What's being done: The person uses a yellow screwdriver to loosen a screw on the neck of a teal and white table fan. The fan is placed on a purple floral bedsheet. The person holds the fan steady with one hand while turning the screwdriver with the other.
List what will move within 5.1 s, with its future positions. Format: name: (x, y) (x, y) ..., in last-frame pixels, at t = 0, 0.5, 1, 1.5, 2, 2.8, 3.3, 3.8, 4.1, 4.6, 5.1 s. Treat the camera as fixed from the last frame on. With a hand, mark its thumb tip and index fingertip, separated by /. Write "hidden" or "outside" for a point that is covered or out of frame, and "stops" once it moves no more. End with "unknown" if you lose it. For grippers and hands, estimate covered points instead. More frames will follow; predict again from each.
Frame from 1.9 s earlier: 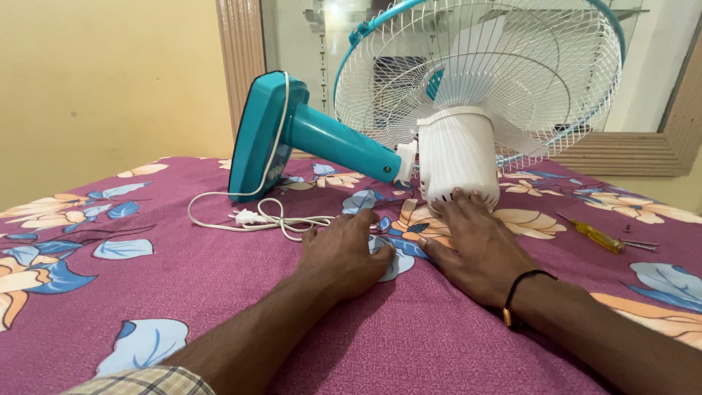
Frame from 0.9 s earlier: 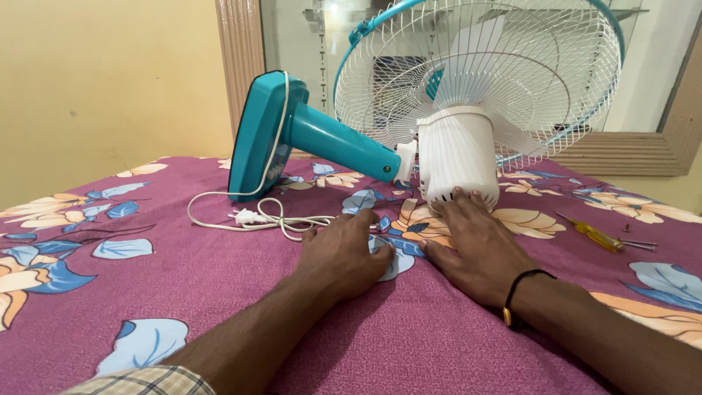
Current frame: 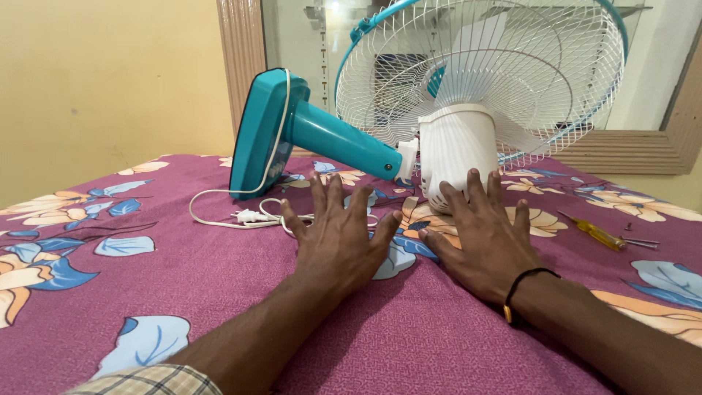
left hand: (398, 215)/(367, 184) (401, 209)/(369, 172) (401, 212)/(369, 181) (402, 214)/(369, 184) (401, 214)/(368, 186) (401, 213)/(368, 187) (317, 178)/(294, 140) (259, 157)/(206, 111) (258, 154)/(220, 134) (256, 143)/(221, 146) (232, 145)/(189, 136)
right hand: (424, 235)/(444, 182) (421, 239)/(441, 183) (421, 239)/(442, 183) (421, 241)/(442, 186) (422, 241)/(441, 186) (423, 232)/(446, 178) (479, 176)/(522, 167) (456, 175)/(489, 183) (454, 179)/(465, 190) (444, 188)/(459, 195) (437, 199)/(458, 205)

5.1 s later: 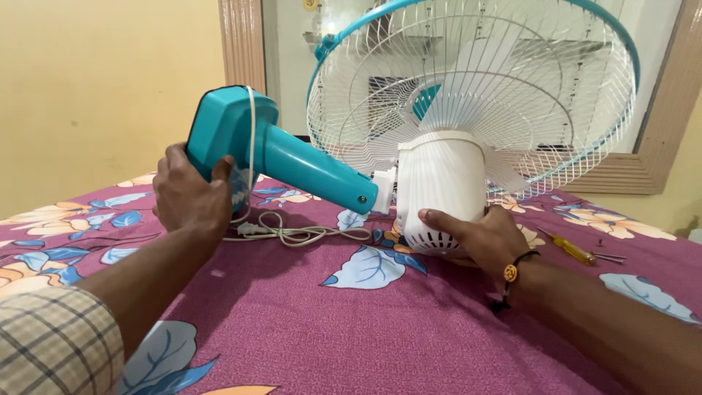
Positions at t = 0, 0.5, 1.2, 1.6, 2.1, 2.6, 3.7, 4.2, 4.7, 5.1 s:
teal and white table fan: (420, 163) (422, 164) (430, 165) (430, 165) (430, 165) (427, 168) (437, 171) stops
yellow screwdriver: (567, 247) (576, 250) (583, 252) (563, 231) (533, 185) (526, 215) (536, 215) (535, 214) (449, 192) (406, 242)
left hand: (230, 162)/(188, 153) (350, 195)/(334, 149) (373, 216)/(362, 183) (367, 214)/(355, 178) (344, 221)/(361, 170) (327, 204)/(359, 170) (338, 229)/(370, 187) (355, 226)/(376, 176) (357, 235)/(376, 188) (356, 233)/(370, 186)
right hand: (428, 219)/(449, 224) (468, 227)/(472, 224) (582, 258)/(590, 258) (567, 234)/(581, 239) (481, 203)/(519, 216) (464, 205)/(471, 228) (488, 207)/(498, 222) (488, 205)/(501, 219) (443, 201)/(440, 217) (398, 252)/(399, 261)

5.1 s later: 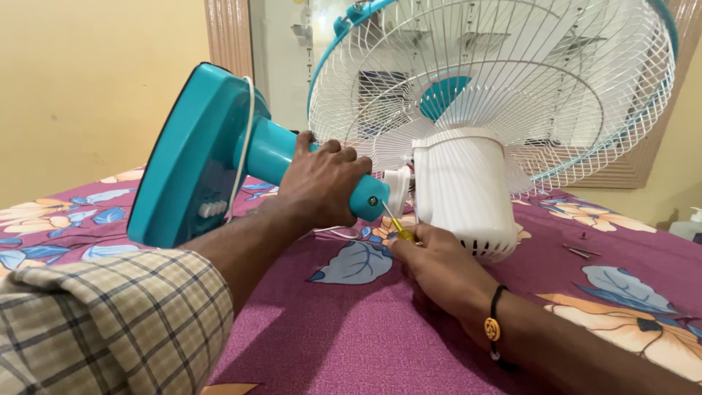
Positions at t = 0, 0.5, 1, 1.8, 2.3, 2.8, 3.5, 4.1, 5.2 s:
yellow screwdriver: (403, 233) (398, 232) (393, 230) (395, 234) (395, 235) (395, 239) (396, 232) (390, 219) (404, 228)
left hand: (348, 223)/(363, 175) (331, 197)/(365, 166) (337, 205)/(358, 169) (336, 209)/(362, 168) (353, 191)/(334, 175) (322, 170)/(334, 189) (322, 173)/(359, 187) (332, 173)/(362, 190) (332, 171)/(361, 187)
right hand: (392, 244)/(392, 253) (392, 243)/(400, 257) (395, 231)/(380, 246) (394, 223)/(378, 246) (396, 224)/(375, 238) (389, 234)/(373, 245) (394, 223)/(382, 230) (390, 221)/(377, 226) (383, 213)/(374, 224)

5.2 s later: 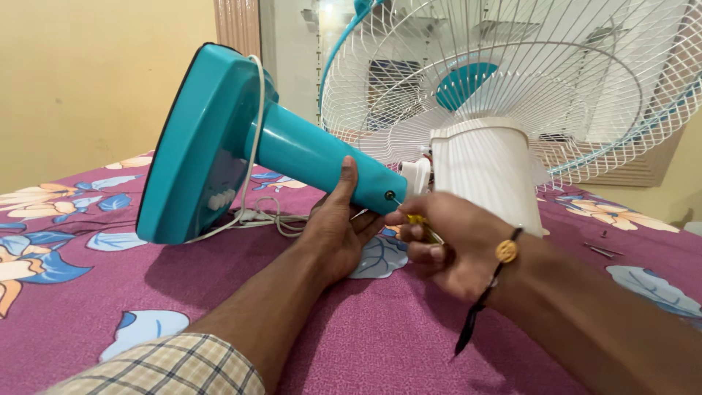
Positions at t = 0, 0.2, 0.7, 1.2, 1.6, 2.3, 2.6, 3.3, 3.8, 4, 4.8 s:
yellow screwdriver: (419, 223) (418, 225) (403, 212) (407, 196) (417, 212) (426, 223) (420, 226) (411, 222) (407, 203) (402, 203) (428, 224)
left hand: (345, 162)/(373, 180) (339, 159)/(368, 182) (341, 162)/(369, 186) (345, 160)/(373, 180) (342, 160)/(370, 180) (349, 168)/(362, 182) (351, 170)/(364, 183) (348, 169)/(365, 184) (350, 170)/(367, 182) (348, 171)/(366, 182) (313, 157)/(334, 181)
right hand: (397, 206)/(387, 218) (414, 208)/(396, 216) (404, 215)/(392, 228) (399, 202)/(423, 211) (412, 221)/(418, 229) (433, 217)/(411, 236) (426, 222)/(418, 238) (420, 218)/(405, 231) (428, 221)/(429, 218) (430, 225)/(413, 204) (435, 216)/(417, 242)

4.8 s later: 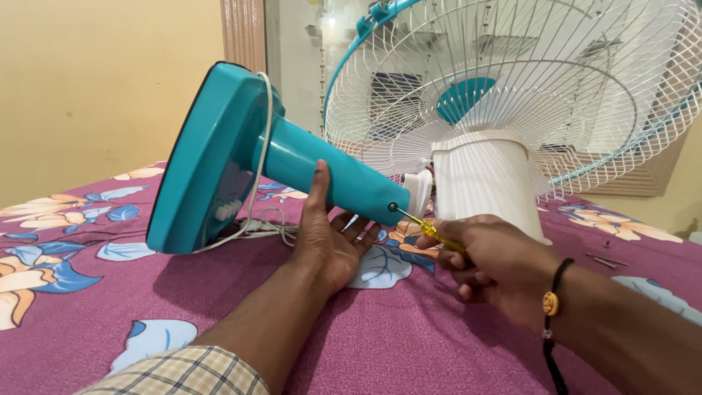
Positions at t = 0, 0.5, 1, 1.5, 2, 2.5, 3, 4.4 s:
yellow screwdriver: (432, 232) (424, 224) (414, 217) (429, 224) (431, 225) (429, 230) (425, 233) (428, 235)
left hand: (319, 166)/(340, 189) (271, 190)/(333, 200) (276, 185)/(335, 198) (350, 173)/(366, 190) (357, 182)/(371, 196) stops
right hand: (440, 223)/(422, 249) (424, 224)/(435, 221) (416, 224)/(414, 209) (434, 219)/(434, 244) (437, 214)/(435, 250) (431, 219)/(435, 251) (433, 229)/(415, 246) (431, 220)/(414, 251)

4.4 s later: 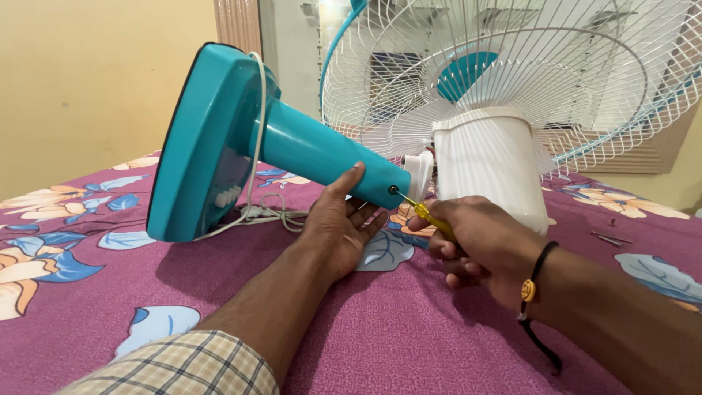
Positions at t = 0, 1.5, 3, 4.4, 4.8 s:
yellow screwdriver: (428, 216) (429, 206) (421, 200) (421, 203) (419, 197)
right hand: (431, 201)/(414, 233) (429, 202)/(430, 218) (424, 201)/(419, 192) (426, 195)/(433, 238) (419, 206)/(421, 198)

